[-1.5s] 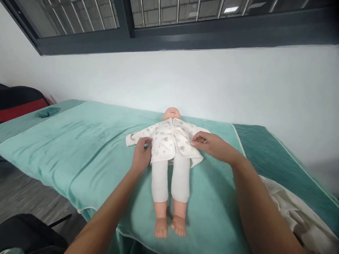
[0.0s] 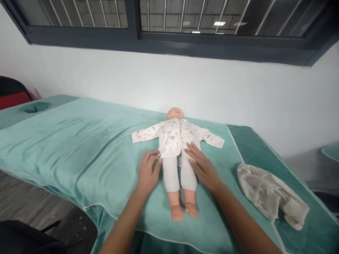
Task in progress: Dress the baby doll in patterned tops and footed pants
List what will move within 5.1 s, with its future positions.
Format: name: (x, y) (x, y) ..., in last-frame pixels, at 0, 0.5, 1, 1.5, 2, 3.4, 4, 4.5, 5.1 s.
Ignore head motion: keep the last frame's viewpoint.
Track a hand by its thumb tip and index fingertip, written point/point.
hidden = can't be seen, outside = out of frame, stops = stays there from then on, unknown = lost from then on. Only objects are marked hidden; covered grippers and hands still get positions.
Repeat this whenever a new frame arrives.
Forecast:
cream footed baby pants: (270, 193) (270, 193) (270, 193) (270, 193) (270, 193) (270, 193) (270, 193) (259, 181) (260, 181)
left hand: (160, 161)/(162, 162) (137, 140)/(136, 130) (129, 135)/(132, 127) (137, 140)/(141, 130) (153, 148)/(153, 143) (159, 163)/(160, 161) (158, 161)/(157, 157) (177, 208)/(178, 195) (183, 204)/(189, 198)
right hand: (190, 162)/(183, 150) (217, 140)/(222, 138) (231, 138)/(232, 134) (203, 138)/(203, 132) (205, 149)/(206, 142) (208, 165)/(208, 156) (229, 184)/(228, 173) (261, 195)/(262, 189) (263, 198)/(264, 193)

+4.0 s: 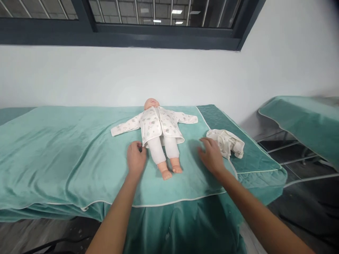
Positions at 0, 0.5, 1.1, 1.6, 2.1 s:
cream footed baby pants: (226, 143) (219, 140) (219, 140) (204, 143) (167, 154)
left hand: (143, 147)/(142, 145) (165, 172)/(163, 164) (170, 170)/(173, 165) (171, 168)/(167, 153) (170, 180)/(154, 133)
right hand: (199, 147)/(198, 140) (221, 149)/(222, 145) (223, 150)/(223, 147) unknown

